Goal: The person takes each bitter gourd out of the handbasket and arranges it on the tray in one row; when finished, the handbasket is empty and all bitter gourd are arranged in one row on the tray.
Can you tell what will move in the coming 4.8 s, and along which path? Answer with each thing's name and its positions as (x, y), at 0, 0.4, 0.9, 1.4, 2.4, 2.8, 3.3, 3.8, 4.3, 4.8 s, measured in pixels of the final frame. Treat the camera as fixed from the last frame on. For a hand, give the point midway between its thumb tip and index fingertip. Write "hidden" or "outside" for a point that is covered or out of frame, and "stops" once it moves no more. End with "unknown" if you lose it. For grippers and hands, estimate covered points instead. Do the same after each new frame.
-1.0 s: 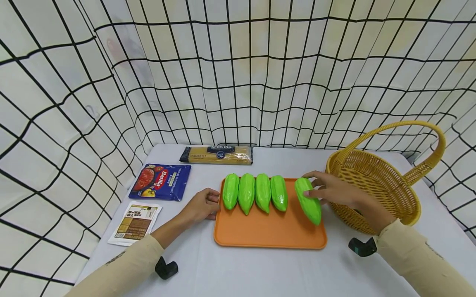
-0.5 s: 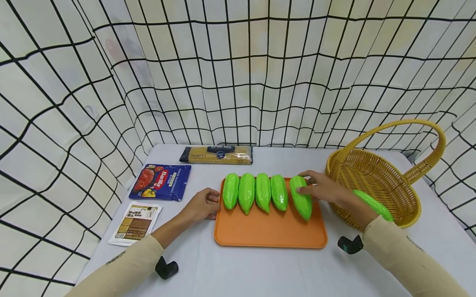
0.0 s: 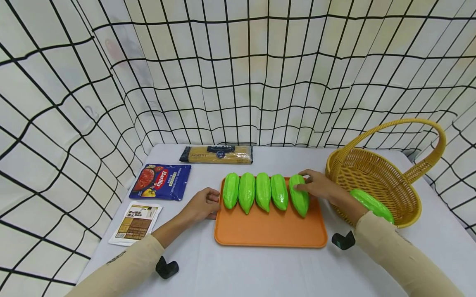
right hand: (285, 181) (283, 180) (281, 178) (282, 176) (300, 179) (318, 188) (341, 181) (344, 181) (345, 187) (345, 196)

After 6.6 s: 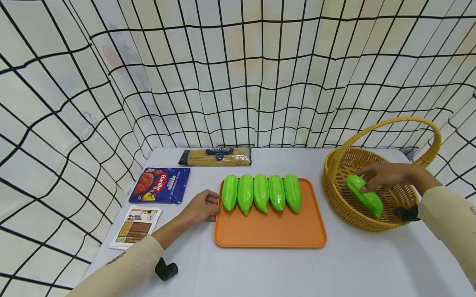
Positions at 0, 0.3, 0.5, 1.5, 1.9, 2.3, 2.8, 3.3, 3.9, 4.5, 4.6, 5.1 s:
green bitter gourd: (364, 196) (366, 194) (366, 192) (374, 194) (371, 199) (357, 204) (337, 203) (322, 203) (310, 197) (308, 196) stops
right hand: (345, 183) (347, 181) (348, 180) (354, 180) (351, 183) (339, 189) (318, 186) (304, 188) (296, 182) stops

